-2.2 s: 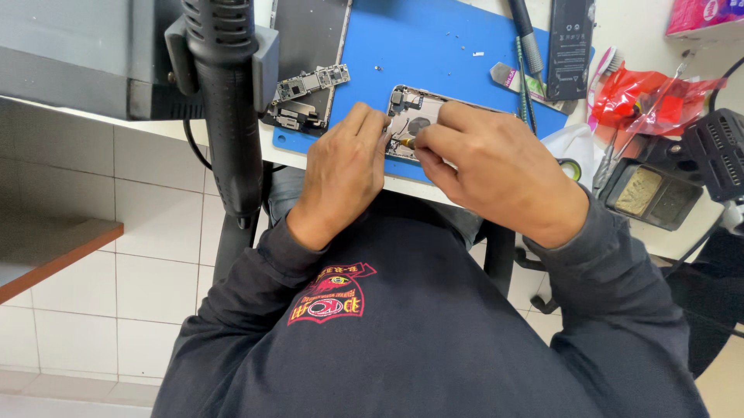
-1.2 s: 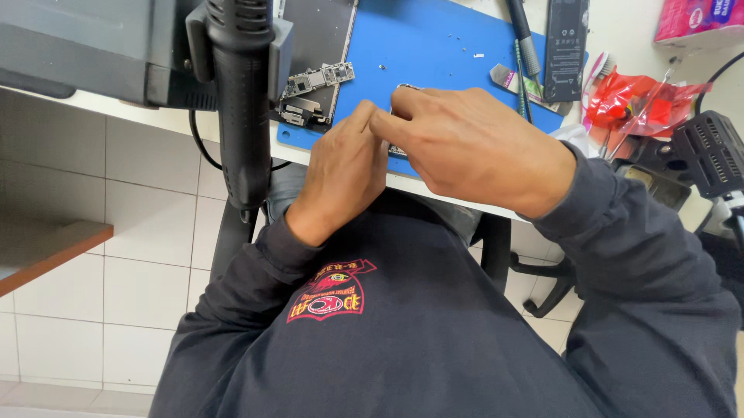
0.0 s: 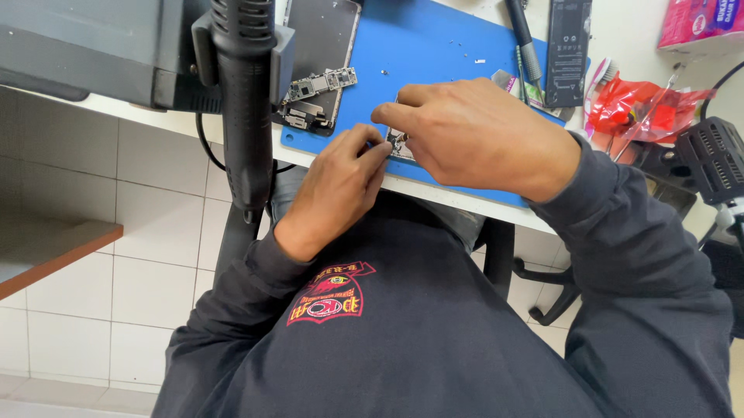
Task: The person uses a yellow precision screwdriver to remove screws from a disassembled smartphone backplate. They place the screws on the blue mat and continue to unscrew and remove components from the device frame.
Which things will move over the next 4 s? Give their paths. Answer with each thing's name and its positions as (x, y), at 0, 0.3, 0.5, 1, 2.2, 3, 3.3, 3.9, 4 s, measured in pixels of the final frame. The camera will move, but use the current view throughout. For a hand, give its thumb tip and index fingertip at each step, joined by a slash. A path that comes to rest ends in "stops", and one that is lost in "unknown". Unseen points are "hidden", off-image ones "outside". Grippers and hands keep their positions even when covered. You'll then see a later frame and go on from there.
yellow precision screwdriver: hidden hidden hidden (404, 136) hidden (539, 93) (527, 89) (514, 97) (519, 98)
left hand: (384, 157)/(382, 157) (380, 156)/(382, 155) (374, 155)/(379, 158) (389, 164)/(389, 144) (387, 136)/(385, 144) (403, 134)/(401, 125) (409, 128)/(410, 116) (412, 121)/(412, 110) (409, 117)/(414, 103)
right hand: (416, 131)/(395, 128) (415, 135)/(397, 132) (414, 135)/(395, 130) (415, 139)/(393, 127) (414, 123)/(406, 113) (524, 88)/(543, 57) (512, 84)/(526, 55) (502, 91)/(509, 64) (506, 96)/(515, 66)

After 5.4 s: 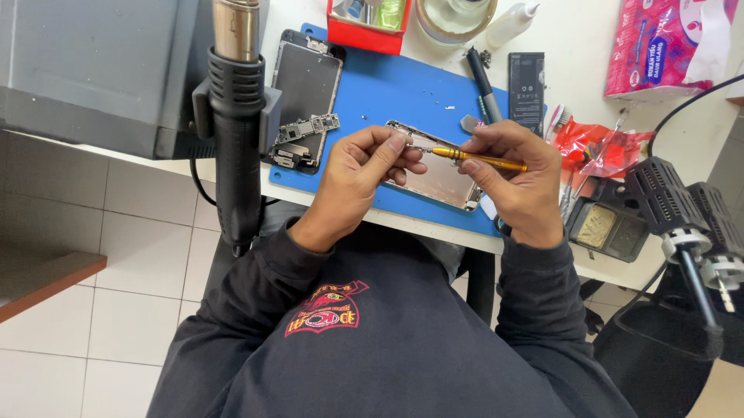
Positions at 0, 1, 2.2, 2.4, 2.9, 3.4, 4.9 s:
yellow precision screwdriver: (474, 159) (475, 161) (465, 153) (455, 158) (446, 154) (417, 167) hidden
left hand: (400, 138)/(411, 143) (401, 142)/(409, 145) (360, 156)/(369, 138) (363, 161)/(372, 139) (358, 161)/(367, 130) (353, 160)/(365, 129) (351, 172)/(368, 128)
right hand: (466, 162)/(477, 130) (464, 164)/(479, 130) (459, 155)/(479, 143) (449, 160)/(466, 159) (443, 152)/(459, 144) (412, 162)/(416, 159) (375, 165)/(393, 171)

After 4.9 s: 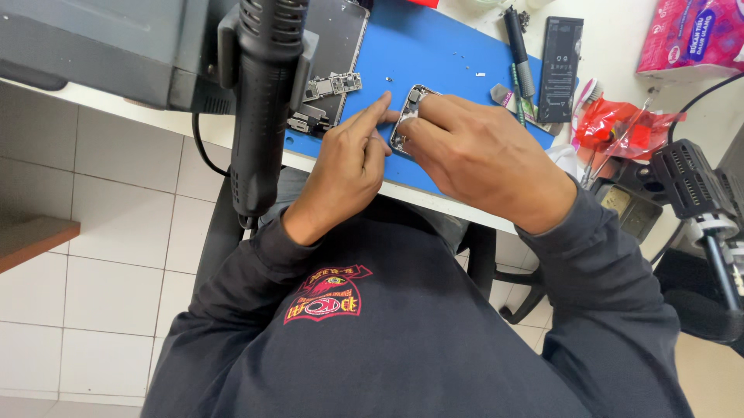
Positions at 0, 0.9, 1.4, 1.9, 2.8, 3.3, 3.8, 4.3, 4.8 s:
yellow precision screwdriver: hidden hidden hidden hidden hidden hidden (419, 133) (460, 120) (451, 129)
left hand: (369, 142)/(392, 93) (372, 138)/(391, 92) (371, 136)/(390, 90) (371, 137)/(390, 89) (370, 140)/(392, 94) (370, 138)/(391, 91) (370, 138)/(393, 90) (378, 124)/(390, 99) (380, 127)/(391, 111)
right hand: (405, 135)/(425, 143) (403, 136)/(413, 137) (409, 144)/(407, 147) (412, 145)/(405, 140) (405, 139)/(428, 150) (410, 140)/(411, 138) (410, 140)/(417, 119) (462, 126)/(461, 96) (446, 136)/(449, 117)

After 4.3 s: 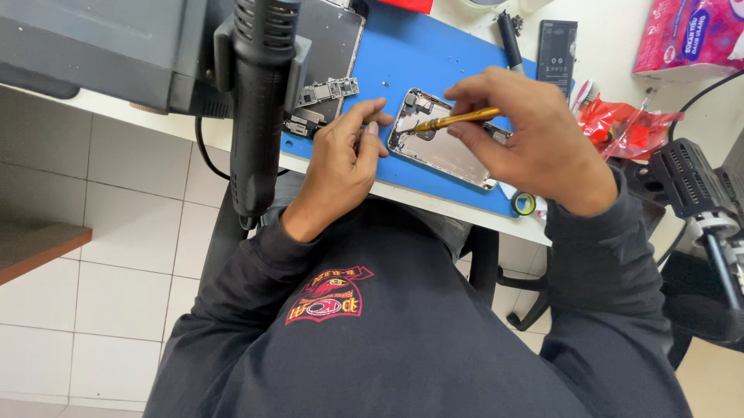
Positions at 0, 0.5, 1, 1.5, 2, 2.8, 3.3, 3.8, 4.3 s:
yellow precision screwdriver: (451, 121) (444, 130) (453, 125) (481, 113) (482, 118) (483, 116) (485, 114) (472, 126) (473, 128)
left hand: (373, 127)/(385, 103) (374, 130)/(385, 114) (376, 127)/(387, 111) (403, 115)/(407, 126) (412, 100)/(416, 109) (419, 105)/(433, 102) (426, 114)/(427, 106) (417, 105)/(421, 106) (420, 104)/(423, 105)
right hand: (453, 126)/(451, 97) (439, 137)/(441, 118) (450, 129)/(454, 103) (480, 109)/(486, 82) (481, 118)/(494, 85) (481, 116)/(496, 81) (485, 112)/(504, 86) (471, 128)/(486, 112) (469, 130)/(486, 115)

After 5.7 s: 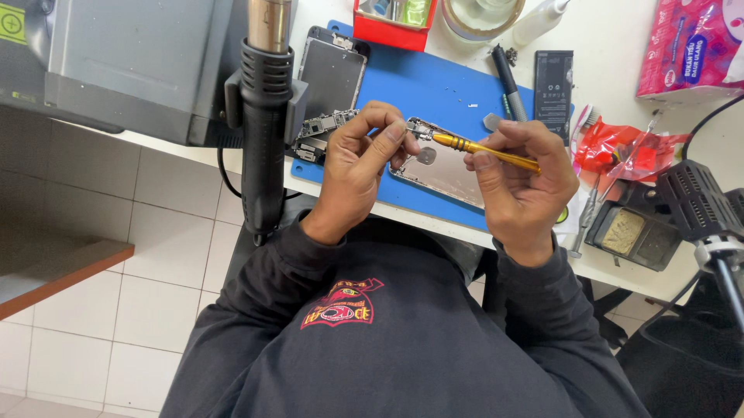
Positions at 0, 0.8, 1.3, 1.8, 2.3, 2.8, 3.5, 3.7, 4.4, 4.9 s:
yellow precision screwdriver: (480, 150) (481, 149) (486, 140) (484, 141) (484, 145) (484, 146) (483, 147) (486, 148) (432, 166) (430, 166)
left hand: (397, 126)/(403, 137) (421, 129)/(427, 123) (408, 122)/(424, 120) (409, 123)/(421, 126) (405, 121)/(420, 128) (405, 121)/(421, 130) (404, 124)/(420, 131) (395, 120)/(416, 127) (370, 125)/(389, 109) (371, 126)/(390, 109)
right hand: (482, 151)/(506, 128) (477, 150)/(500, 121) (490, 142)/(510, 115) (489, 143)/(508, 116) (485, 147)/(506, 120) (484, 150)/(511, 119) (481, 151)/(510, 122) (484, 150)/(514, 119) (434, 168)/(423, 139) (429, 168)/(420, 141)

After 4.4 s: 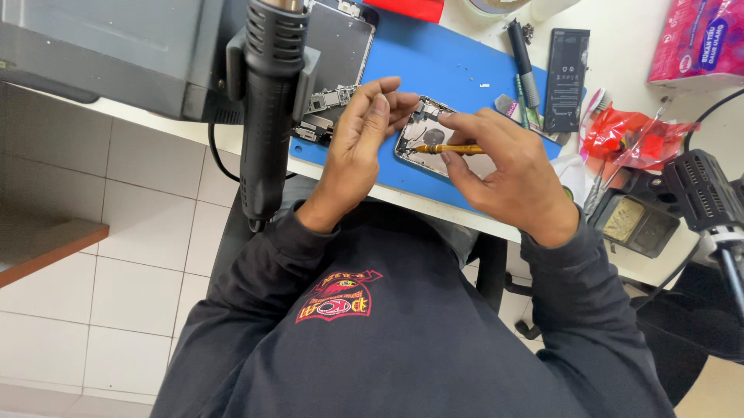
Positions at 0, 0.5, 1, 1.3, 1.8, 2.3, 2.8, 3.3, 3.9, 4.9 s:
yellow precision screwdriver: (448, 149) (444, 149) (436, 149) hidden hidden hidden hidden hidden (419, 145) (511, 122)
left hand: (382, 102)/(400, 84) (383, 103)/(402, 85) (381, 103)/(401, 85) (381, 102)/(399, 84) (367, 96)/(395, 83) (359, 96)/(394, 83) (351, 94)/(394, 81) (354, 96)/(399, 85) (348, 96)/(397, 82) (418, 127)/(422, 124)
right hand: (448, 151)/(440, 119) (443, 151)/(436, 121) (436, 148)/(425, 122) (421, 148)/(402, 147) (412, 146)/(391, 137) (405, 139)/(406, 147) (420, 144)/(386, 149) (409, 146)/(369, 124) (416, 150)/(397, 117) (496, 127)/(526, 74)

